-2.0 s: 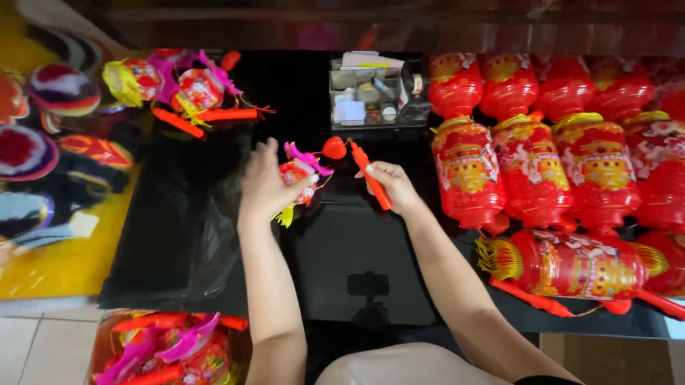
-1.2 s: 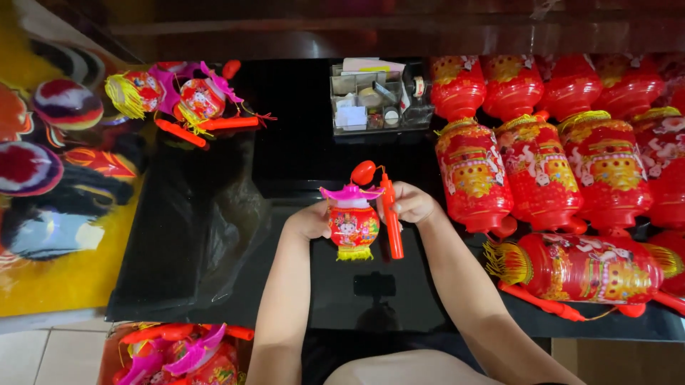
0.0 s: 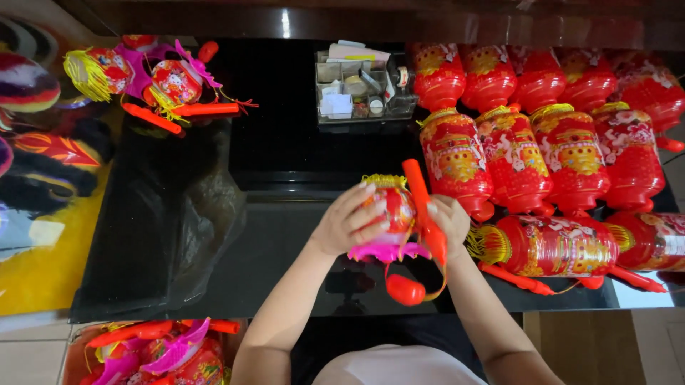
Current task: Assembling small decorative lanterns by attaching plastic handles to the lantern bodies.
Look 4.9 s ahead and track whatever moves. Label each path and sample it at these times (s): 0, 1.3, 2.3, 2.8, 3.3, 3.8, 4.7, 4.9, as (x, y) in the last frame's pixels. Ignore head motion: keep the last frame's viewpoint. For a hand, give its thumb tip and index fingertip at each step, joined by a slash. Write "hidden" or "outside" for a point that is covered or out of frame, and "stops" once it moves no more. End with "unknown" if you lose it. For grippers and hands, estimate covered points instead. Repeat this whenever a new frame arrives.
small red lantern with pink roof and yellow tassel: (390, 217) (281, 183) stops
red plastic lantern handle: (425, 212) (375, 192) (352, 175) stops
left hand: (383, 243)/(390, 225) (360, 171)/(371, 162) (341, 167)/(346, 158) (341, 167)/(345, 158) (336, 164)/(340, 157) (331, 161)/(336, 158) stops
right hand: (413, 234)/(427, 206) (369, 181)/(359, 184) (367, 182)/(361, 192) (370, 180)/(376, 201) (375, 175)/(373, 197) (368, 185)/(372, 197) (366, 184)/(372, 181) (366, 185)/(372, 176)

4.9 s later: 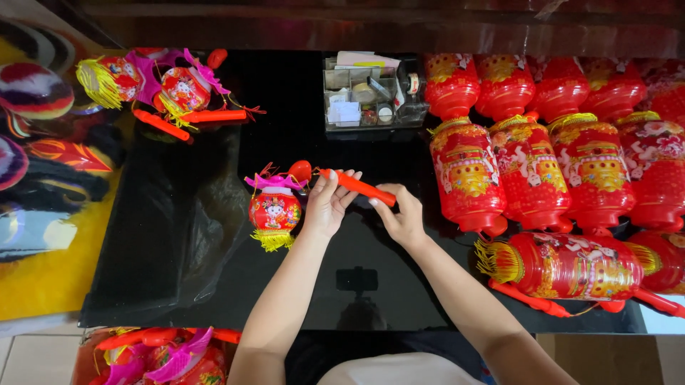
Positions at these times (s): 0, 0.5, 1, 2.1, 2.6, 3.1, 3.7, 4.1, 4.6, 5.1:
red plastic lantern handle: (361, 187) (362, 188) (364, 190) (392, 191) (394, 196) (367, 203) (384, 189) (384, 187) (370, 206) (365, 205)
blue and white battery: hidden hidden hidden (357, 220) (346, 199) hidden hidden hidden (366, 182) (366, 182)
blue and white battery: hidden hidden hidden hidden (355, 199) (361, 190) (369, 179) (371, 174) (389, 182) (389, 182)
left hand: (334, 171)/(340, 169) (336, 171)/(343, 170) (335, 171)/(341, 171) (373, 192)/(372, 201) (351, 174)/(361, 176) (350, 183)/(360, 181) (353, 178)/(356, 174) (350, 177)/(353, 170) stops
right hand: (373, 199)/(379, 189) (370, 199)/(373, 189) (371, 200)/(376, 191) (406, 175)/(393, 182) (390, 182)/(388, 184) (358, 208)/(368, 172) (375, 188)/(378, 179) (378, 191)/(387, 171) (364, 216)/(365, 207) (363, 210)/(369, 210)

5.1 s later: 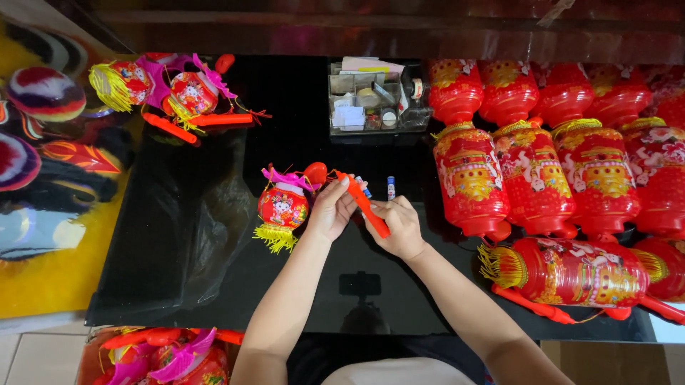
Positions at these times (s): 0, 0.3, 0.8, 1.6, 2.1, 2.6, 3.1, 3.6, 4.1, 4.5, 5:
red plastic lantern handle: (367, 209) (370, 205) (369, 196) stops
right hand: (365, 213)/(371, 213) (367, 211)/(378, 211) (377, 200)/(374, 212) (369, 204)/(368, 205) (369, 201)/(367, 209) (368, 204)/(368, 201) (366, 205)/(370, 196) (364, 208)/(371, 192) (372, 201)/(367, 200) (369, 202)/(366, 201) (365, 205)/(369, 198)

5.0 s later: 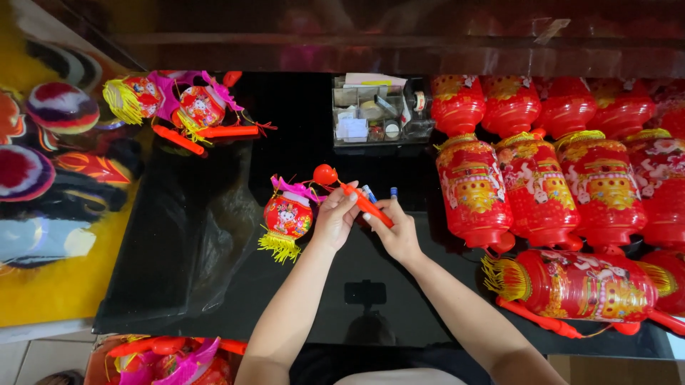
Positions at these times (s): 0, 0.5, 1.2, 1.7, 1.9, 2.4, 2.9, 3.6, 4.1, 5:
small red lantern with pink roof and yellow tassel: (288, 215) (288, 215) (288, 215) (299, 218) (304, 212) (344, 233) (335, 243) (305, 262) (179, 361) outside
red plastic lantern handle: (368, 206) (366, 205) (372, 209) (370, 208) (371, 213) (375, 222) (366, 230) (337, 239) (212, 314) hidden
left hand: (357, 195)/(355, 182) (358, 195)/(359, 181) (366, 203)/(365, 184) (329, 233)/(304, 205) (321, 243)/(288, 186) (362, 245)/(333, 225) (348, 254)/(327, 229) (314, 267)/(296, 245) (180, 372)/(151, 363) outside
right hand: (368, 216)/(372, 208) (375, 211)/(369, 220) (373, 214)/(368, 213) (377, 215)/(372, 212) (372, 218)/(369, 215) (368, 217)/(362, 215) (358, 226)/(350, 220) (329, 235)/(323, 235) (199, 320)/(195, 314) (165, 362)/(161, 336)

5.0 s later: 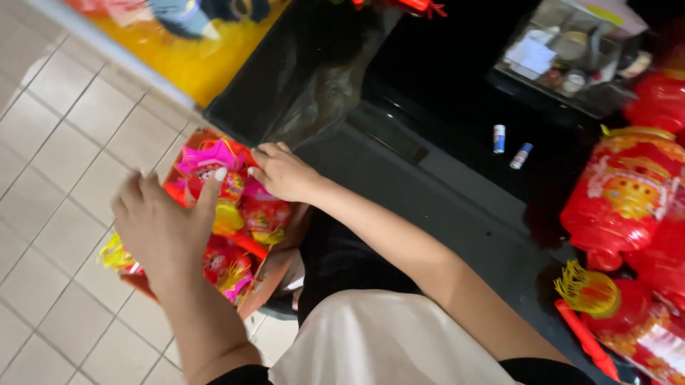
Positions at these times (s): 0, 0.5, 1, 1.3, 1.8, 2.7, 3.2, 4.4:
small red lantern with pink roof and heart ornament: outside outside outside outside (491, 51) (514, 161) (523, 171) (521, 166)
red plastic lantern handle: hidden hidden hidden hidden (488, 147) (566, 159) (577, 168) (573, 161)
left hand: (219, 176)/(150, 174) (407, 18)/outside outside outside (487, 99)/(472, 37) (508, 136)/(504, 136) (518, 150)/(508, 149) (504, 140)/(523, 112)
right hand: (250, 170)/(252, 149) (471, 119)/(514, 92) (499, 124)/(512, 107) (492, 123)/(506, 107) (470, 130)/(569, 107) (523, 169)/(525, 162) (531, 173)/(532, 169) (530, 171)/(529, 160)

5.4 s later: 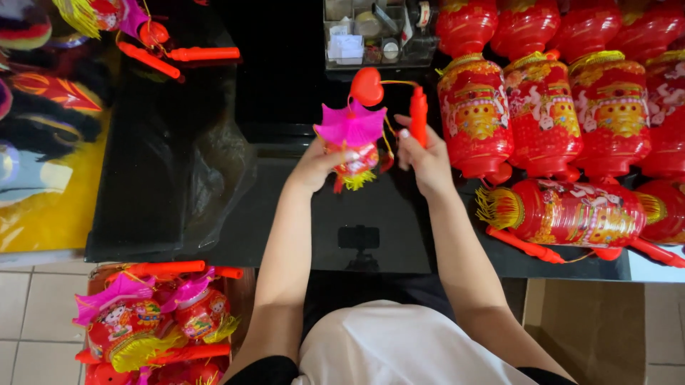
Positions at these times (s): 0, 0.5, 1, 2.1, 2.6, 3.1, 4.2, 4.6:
small red lantern with pink roof and heart ornament: (351, 148) (337, 146) (339, 153) (329, 163) (323, 155) (326, 153) (351, 185) (358, 195)
red plastic lantern handle: (418, 120) (402, 131) (371, 170) (390, 151) (397, 145) (399, 145) (401, 175) (416, 182)
left hand: (357, 155)/(354, 130) (328, 141)/(336, 130) (330, 160)/(341, 139) (308, 148)/(333, 138) (306, 146)/(322, 145) (312, 144)/(325, 145) (353, 223)/(342, 185) (362, 218)/(338, 169)
right hand: (402, 130)/(399, 117) (404, 136)/(394, 121) (405, 135)/(394, 125) (391, 149)/(379, 141) (405, 136)/(383, 136) (404, 133)/(386, 136) (403, 189)/(399, 183) (409, 194)/(413, 174)

